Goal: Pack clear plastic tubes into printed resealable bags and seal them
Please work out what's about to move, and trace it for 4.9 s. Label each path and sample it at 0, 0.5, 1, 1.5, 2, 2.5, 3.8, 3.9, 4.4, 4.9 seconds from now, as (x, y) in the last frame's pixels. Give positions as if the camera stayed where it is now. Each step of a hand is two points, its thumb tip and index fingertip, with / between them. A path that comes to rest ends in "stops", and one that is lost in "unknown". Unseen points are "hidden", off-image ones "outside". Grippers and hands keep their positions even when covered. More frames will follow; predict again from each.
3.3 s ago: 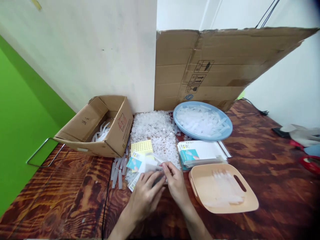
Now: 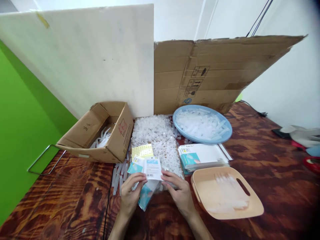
printed resealable bag: (153, 169) (156, 186) (159, 190) (160, 189) (159, 189) (158, 191) (155, 193) (155, 193) (174, 199) hidden
left hand: (143, 180)/(146, 180) (145, 202)/(147, 206) (150, 206)/(150, 211) (152, 203)/(152, 210) (153, 205)/(152, 211) (154, 205)/(154, 214) (153, 208)/(147, 215) (153, 208)/(147, 215) (167, 212)/(165, 222) (153, 176)/(158, 181)
right hand: (164, 181)/(161, 177) (170, 197)/(168, 200) (169, 198)/(169, 199) (173, 209)/(171, 207) (170, 200)/(172, 209) (169, 192)/(173, 209) (161, 200)/(164, 186) (163, 198)/(164, 186) (180, 195)/(175, 180) (254, 201)/(250, 197)

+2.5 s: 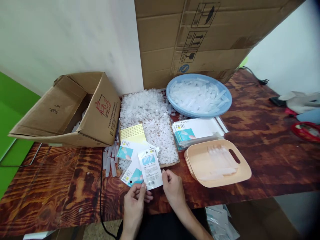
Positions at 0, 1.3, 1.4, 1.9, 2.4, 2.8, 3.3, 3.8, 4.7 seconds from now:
printed resealable bag: (150, 169) (146, 175) (146, 175) (167, 179) hidden hidden hidden hidden hidden
printed resealable bag: (197, 129) (197, 129) (197, 129) (197, 129) (197, 129) (197, 129) (166, 133) (150, 156) (150, 171)
white adhesive backing strip: hidden hidden hidden hidden hidden hidden hidden (171, 150) (177, 169)
clear plastic tube: hidden hidden hidden hidden hidden (208, 152) (206, 148) (176, 146) (151, 171)
left hand: (147, 184)/(147, 190) (144, 190)/(139, 196) (144, 191)/(139, 196) (159, 194)/(158, 201) (144, 159)/(149, 162) (163, 146)/(166, 147) (151, 130)/(148, 130) (137, 152)/(137, 148) (135, 160)/(135, 160)
right hand: (162, 169)/(167, 183) (153, 181)/(157, 166) (154, 180)/(156, 166) (173, 176)/(168, 160) (246, 170)/(242, 166) (208, 149)/(210, 154) (207, 149)/(203, 143) (177, 149)/(177, 143) (153, 171)/(151, 169)

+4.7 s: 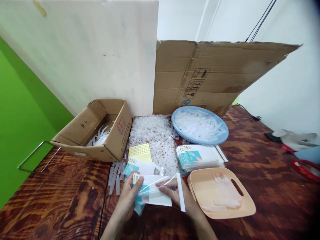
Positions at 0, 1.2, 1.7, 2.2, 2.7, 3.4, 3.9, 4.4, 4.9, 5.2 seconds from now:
printed resealable bag: (155, 191) (156, 214) stops
white adhesive backing strip: (181, 192) hidden (185, 224) stops
clear plastic tube: (156, 191) (154, 218) (154, 218) (154, 218) (154, 218) (154, 218) (154, 218) (154, 218) (154, 218) hidden
clear plastic tube: hidden (197, 136) (163, 168) (163, 172) (168, 158) (171, 163) (168, 171) (159, 183) (160, 194) (163, 195)
small white tube cap: hidden (162, 150) (157, 165) (157, 168) (161, 150) (156, 156) (161, 167) (149, 180) (153, 193) (153, 196)
left hand: (144, 176)/(143, 177) (162, 151)/(164, 150) (157, 163)/(156, 163) (156, 166)/(157, 168) (160, 149)/(161, 150) (155, 155)/(157, 155) (160, 172)/(161, 169) (149, 176)/(154, 185) (153, 186)/(155, 201) (155, 199)/(160, 195)
right hand: (159, 189)/(157, 188) (194, 136)/(192, 134) (165, 171)/(160, 166) (162, 171)/(159, 171) (166, 157)/(164, 157) (167, 161)/(164, 158) (165, 168)/(164, 171) (159, 181)/(160, 183) (158, 192)/(159, 194) (159, 191)/(160, 192)

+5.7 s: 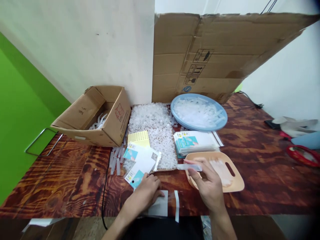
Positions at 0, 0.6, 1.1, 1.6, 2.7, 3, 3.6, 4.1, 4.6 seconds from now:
printed resealable bag: (156, 203) (153, 195) (149, 191) (147, 160) (164, 178) (168, 177) (166, 171) (153, 150) (153, 146)
white adhesive backing strip: (177, 206) (165, 176) (166, 171) (162, 161) (95, 113) (98, 106) hidden hidden hidden
clear plastic tube: (189, 167) (165, 165) (154, 181) hidden hidden hidden hidden hidden hidden
left hand: (164, 192)/(160, 190) (153, 186)/(155, 173) (149, 174)/(153, 172) (151, 171)/(157, 160) (94, 107)/(92, 105) (102, 104)/(94, 106) (112, 123)/(115, 120) (145, 150)/(147, 148) (144, 149)/(146, 148)
right hand: (190, 168)/(186, 162) (166, 165)/(172, 165) (162, 172)/(155, 183) (162, 161)/(158, 155) (166, 157)/(160, 156) (171, 155)/(166, 153) (175, 151)/(172, 148) (164, 145)/(163, 140) (162, 147)/(160, 144)

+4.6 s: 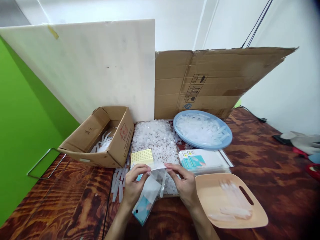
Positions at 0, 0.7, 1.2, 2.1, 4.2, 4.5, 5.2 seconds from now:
printed resealable bag: (158, 168) (158, 192) (157, 195) (155, 195) hidden hidden hidden
spare bag with teal card: (147, 202) (147, 202) (147, 202) (147, 202) (147, 202) (145, 204) (150, 186)
left hand: (149, 172)/(151, 171) (152, 212)/(152, 214) (149, 211)/(150, 218) (148, 208)/(148, 221) (158, 215)/(159, 210) (139, 213)/(134, 196) (118, 180)/(112, 174)
right hand: (168, 169)/(165, 167) (172, 209)/(173, 211) (169, 211)/(171, 219) (166, 205)/(169, 218) unknown

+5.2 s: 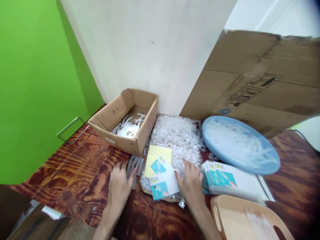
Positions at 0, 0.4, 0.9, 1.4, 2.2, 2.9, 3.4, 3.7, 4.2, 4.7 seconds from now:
open cardboard box: (126, 122) (127, 117) (113, 116) stops
bunch of clear plastic tubes: (135, 167) (135, 167) (135, 167) (138, 158) (142, 148) (139, 147) (138, 149) (135, 150) (53, 207) (92, 185)
clear plastic tube: hidden hidden hidden hidden hidden hidden (65, 221) (65, 221) (60, 188) (71, 187)
left hand: (136, 168)/(130, 160) (135, 141)/(111, 133) (101, 136)/(84, 131) (138, 179)/(135, 167) (143, 153)/(139, 145) (143, 152)/(142, 145) (138, 154)/(142, 148) (140, 153)/(142, 149) (67, 180)/(63, 175) (95, 175)/(95, 170)
right hand: (178, 170)/(180, 161) (145, 159)/(143, 156) (143, 134)/(145, 130) (142, 138)/(143, 133) (183, 127)/(183, 118) (146, 149)/(140, 140) (144, 151)/(138, 144) (142, 149)/(139, 146) (141, 146)/(136, 147) (143, 144)/(139, 144)

